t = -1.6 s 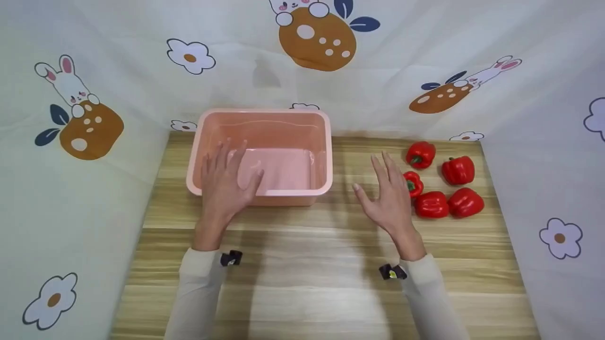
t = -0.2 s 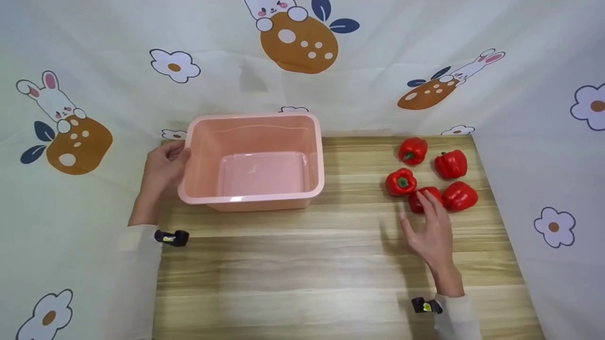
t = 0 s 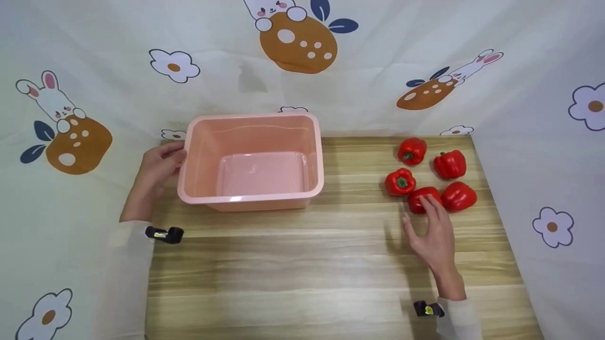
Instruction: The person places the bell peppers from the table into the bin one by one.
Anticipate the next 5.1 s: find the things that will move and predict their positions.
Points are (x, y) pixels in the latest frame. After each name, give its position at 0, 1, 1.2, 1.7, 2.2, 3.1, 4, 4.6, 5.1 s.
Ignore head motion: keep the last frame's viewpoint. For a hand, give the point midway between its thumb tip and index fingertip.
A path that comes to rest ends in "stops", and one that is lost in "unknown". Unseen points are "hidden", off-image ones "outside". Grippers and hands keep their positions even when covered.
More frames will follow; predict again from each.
red bell pepper: (423, 199) (423, 199) (423, 199) (423, 199) (423, 199) (426, 196) (436, 193) (422, 181) (410, 169)
right hand: (410, 211) (432, 232) (431, 230) (429, 221) (428, 212) (423, 193) (435, 188) (420, 175) (408, 165)

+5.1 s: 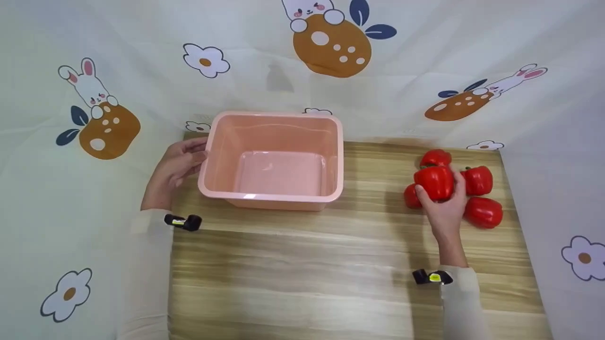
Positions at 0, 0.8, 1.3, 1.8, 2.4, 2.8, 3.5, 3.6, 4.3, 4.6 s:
red bell pepper: (434, 182) (402, 163) (384, 156) (366, 149) (343, 143) (334, 138) (321, 139) (319, 142) (310, 145) (310, 165)
right hand: (431, 178) (397, 160) (376, 153) (356, 147) (333, 143) (323, 140) (310, 144) (307, 147) (297, 148) (297, 147)

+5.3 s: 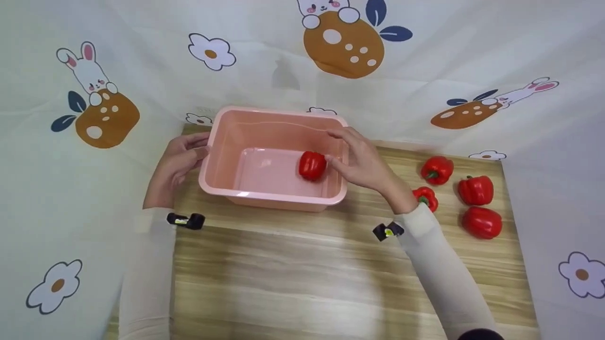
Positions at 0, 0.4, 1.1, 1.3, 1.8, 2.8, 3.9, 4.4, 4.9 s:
right hand: (321, 148) (345, 150) (363, 169) (371, 175) (397, 188) (437, 217) (436, 236) (427, 222) (420, 207)

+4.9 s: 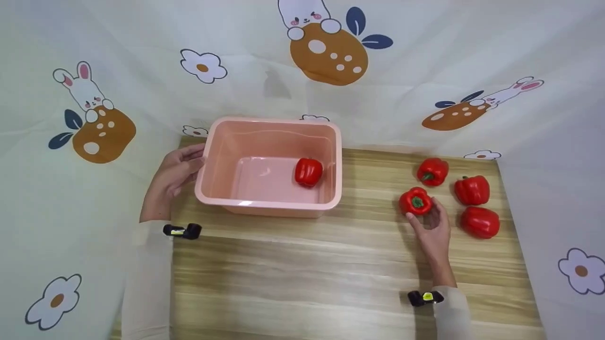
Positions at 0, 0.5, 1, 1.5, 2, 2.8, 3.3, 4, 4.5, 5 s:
red bell pepper: (415, 202) (413, 200) (412, 200) (411, 198) (413, 196) (413, 182) (402, 173) (382, 165) (372, 161) (369, 156)
right hand: (417, 209) (412, 203) (408, 198) (406, 195) (406, 194) (402, 179) (391, 170) (370, 162) (359, 158) (353, 154)

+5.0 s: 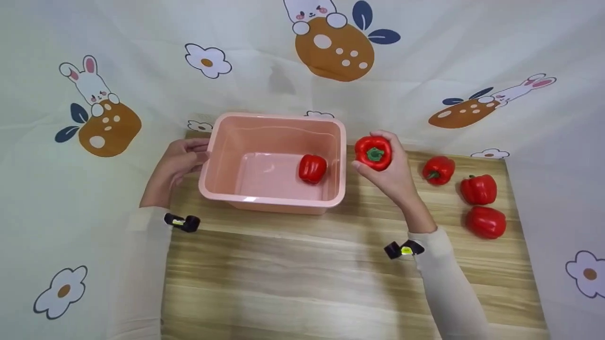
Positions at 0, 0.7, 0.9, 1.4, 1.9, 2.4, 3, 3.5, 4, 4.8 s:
red bell pepper: (373, 153) (352, 148) (343, 148) (323, 145) (311, 147) (305, 153) (299, 158) (272, 178) stops
right hand: (358, 151) (343, 146) (335, 147) (318, 147) (307, 151) (301, 160) (296, 166) (299, 157) (318, 158) (355, 166)

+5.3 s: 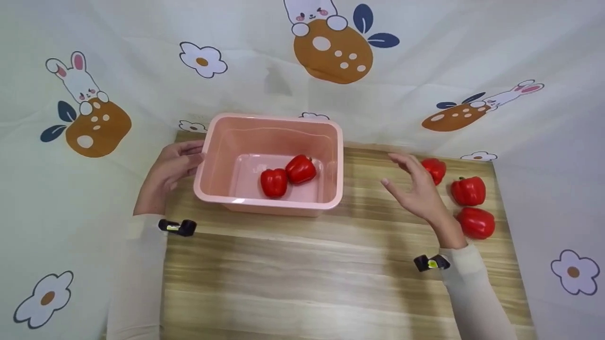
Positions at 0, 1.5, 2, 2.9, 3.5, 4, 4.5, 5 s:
right hand: (381, 171) (441, 211) (448, 224) (465, 244) (480, 247) (482, 237) (476, 230) (476, 221)

